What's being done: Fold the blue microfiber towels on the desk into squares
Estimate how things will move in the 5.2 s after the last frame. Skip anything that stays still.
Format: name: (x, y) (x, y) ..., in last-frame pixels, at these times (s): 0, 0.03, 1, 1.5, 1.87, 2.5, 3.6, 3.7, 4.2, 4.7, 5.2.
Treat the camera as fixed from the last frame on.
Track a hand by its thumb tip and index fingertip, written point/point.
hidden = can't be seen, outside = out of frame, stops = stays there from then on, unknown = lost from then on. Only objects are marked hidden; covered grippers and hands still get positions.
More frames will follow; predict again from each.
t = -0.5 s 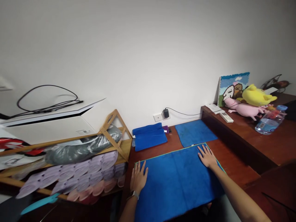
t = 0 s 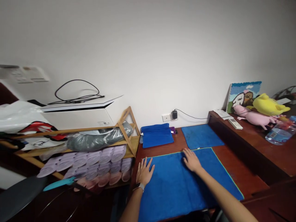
left hand: (153, 166)/(152, 158) (153, 166)/(152, 158) (153, 165)/(149, 157) (152, 165)/(149, 157) (152, 165)/(149, 157) (152, 164)/(149, 156) (187, 169)/(185, 159) (175, 172)/(173, 162) (163, 183)/(161, 171) (162, 182)/(161, 171) (160, 181)/(159, 171)
right hand: (185, 158)/(184, 151) (181, 160)/(180, 152) (211, 155)/(211, 150) (176, 164)/(175, 156) (210, 156)/(211, 150) (210, 154)/(210, 148) (211, 152)/(210, 147) (205, 158)/(203, 151) (199, 172)/(198, 163) (219, 167)/(219, 159) (218, 165)/(217, 157)

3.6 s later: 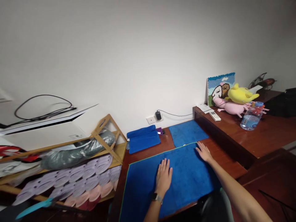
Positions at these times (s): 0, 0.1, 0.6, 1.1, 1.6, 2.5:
left hand: (171, 169)/(169, 160) (159, 175)/(158, 165) (148, 188)/(146, 176) (148, 187)/(147, 176) (146, 186)/(145, 176) (133, 188)/(131, 179)
right hand: (195, 148)/(195, 143) (189, 156)/(187, 148) (184, 170)/(184, 161) (204, 162)/(204, 154) (202, 160)/(202, 152) (200, 152)/(199, 149)

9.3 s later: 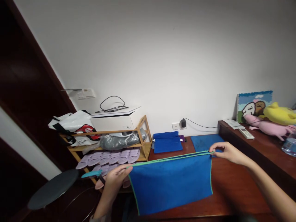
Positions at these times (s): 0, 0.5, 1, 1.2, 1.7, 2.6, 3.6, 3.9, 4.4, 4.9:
blue microfiber towel with green trim: (173, 183) (177, 178) (180, 193) (179, 181) (178, 186) (178, 186) (178, 186) (177, 186) (178, 180) (179, 144)
left hand: (133, 166)/(131, 166) (134, 175)/(130, 173) unknown
right hand: (210, 153)/(210, 154) (228, 165)/(228, 165) (213, 154)/(212, 153) (199, 152)/(198, 152) (192, 178)/(194, 169) (183, 167)/(183, 160) (197, 160)/(195, 159) (196, 161)/(196, 161) (198, 153)/(201, 157) (217, 127)/(215, 128)

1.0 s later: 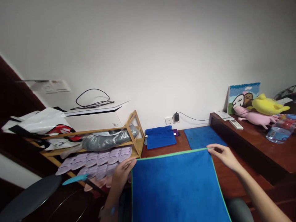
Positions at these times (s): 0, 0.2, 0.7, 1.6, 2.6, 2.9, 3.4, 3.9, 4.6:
blue microfiber towel with green trim: (176, 191) (173, 176) (173, 180) (173, 180) (173, 179) (172, 180) (173, 176) (174, 142) (181, 140)
right hand: (208, 149)/(206, 147) (193, 146)/(191, 145) (186, 171)/(188, 162) (177, 161)/(177, 154) (190, 153)/(188, 152) (190, 154)/(189, 154) (192, 147)/(195, 151) (212, 122)/(210, 122) (219, 115)/(215, 116)

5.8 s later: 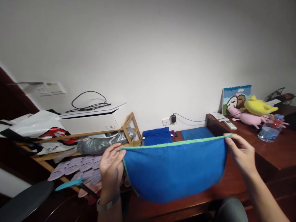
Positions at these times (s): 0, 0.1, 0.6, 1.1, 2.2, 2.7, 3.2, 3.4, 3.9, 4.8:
blue microfiber towel with green trim: (175, 171) (177, 181) (172, 177) (170, 181) stops
left hand: (125, 150)/(120, 146) (131, 150)/(127, 148) (153, 169)/(153, 165) (149, 182)/(148, 173) (152, 165)/(150, 159) (165, 165)/(164, 158) (169, 174)/(168, 166) (153, 180)/(152, 171) (175, 186)/(175, 174) (147, 201)/(145, 187)
right hand: (225, 139)/(224, 136) (214, 140)/(213, 138) (188, 161)/(187, 157) (187, 171)/(187, 163) (185, 159)/(187, 152) (184, 162)/(185, 154) (184, 169)/(185, 161) (184, 169)/(185, 161) (188, 182)/(188, 171) (193, 186)/(193, 174)

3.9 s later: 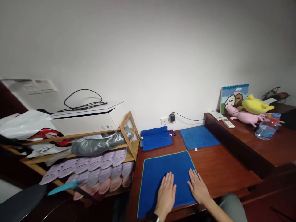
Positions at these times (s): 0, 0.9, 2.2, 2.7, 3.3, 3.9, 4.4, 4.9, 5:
left hand: (174, 186)/(174, 173) (146, 202)/(144, 188) (159, 184)/(158, 173) (167, 172)/(164, 164) (165, 167)/(164, 160) (153, 164)/(151, 158) (165, 166)/(164, 157) (185, 185)/(181, 172) (173, 186)/(168, 174)
right hand: (188, 181)/(187, 170) (192, 185)/(192, 173) (185, 173)/(186, 164) (185, 165)/(186, 158) (184, 158)/(185, 152) (184, 159)/(185, 152) (185, 163)/(186, 155) (190, 180)/(189, 169) (190, 180)/(189, 169)

